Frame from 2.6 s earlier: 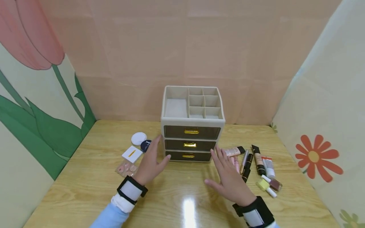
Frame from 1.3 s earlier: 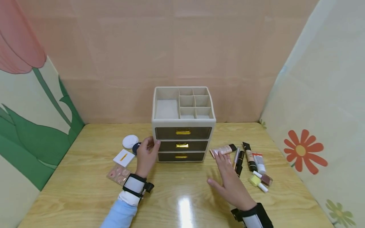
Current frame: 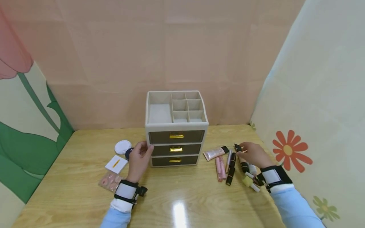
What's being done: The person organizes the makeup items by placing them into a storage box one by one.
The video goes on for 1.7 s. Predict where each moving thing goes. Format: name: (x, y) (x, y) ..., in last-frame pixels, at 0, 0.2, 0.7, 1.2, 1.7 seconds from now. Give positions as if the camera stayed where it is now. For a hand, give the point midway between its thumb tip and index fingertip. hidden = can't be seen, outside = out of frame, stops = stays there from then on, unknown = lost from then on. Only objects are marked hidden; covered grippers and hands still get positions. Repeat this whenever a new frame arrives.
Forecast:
pale pink tube with black cap: (216, 153) (216, 153) (215, 153) (213, 154) (215, 145)
right hand: (246, 149) (237, 148) (227, 152) (227, 155) (228, 147)

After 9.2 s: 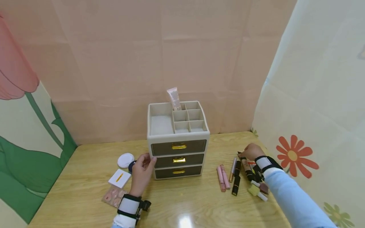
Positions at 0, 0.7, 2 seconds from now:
black and beige foundation tube: (246, 165) (244, 165) (244, 141)
right hand: (252, 156) (252, 159) (251, 133)

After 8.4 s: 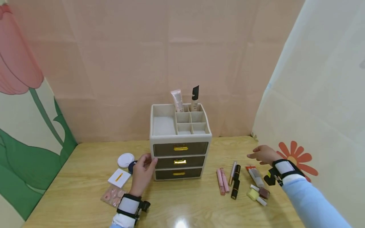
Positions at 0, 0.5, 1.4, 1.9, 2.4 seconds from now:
white and orange tube: (255, 176) (255, 176) (251, 173) (253, 171) (251, 146)
right hand: (260, 153) (259, 167) (258, 168) (260, 161) (259, 137)

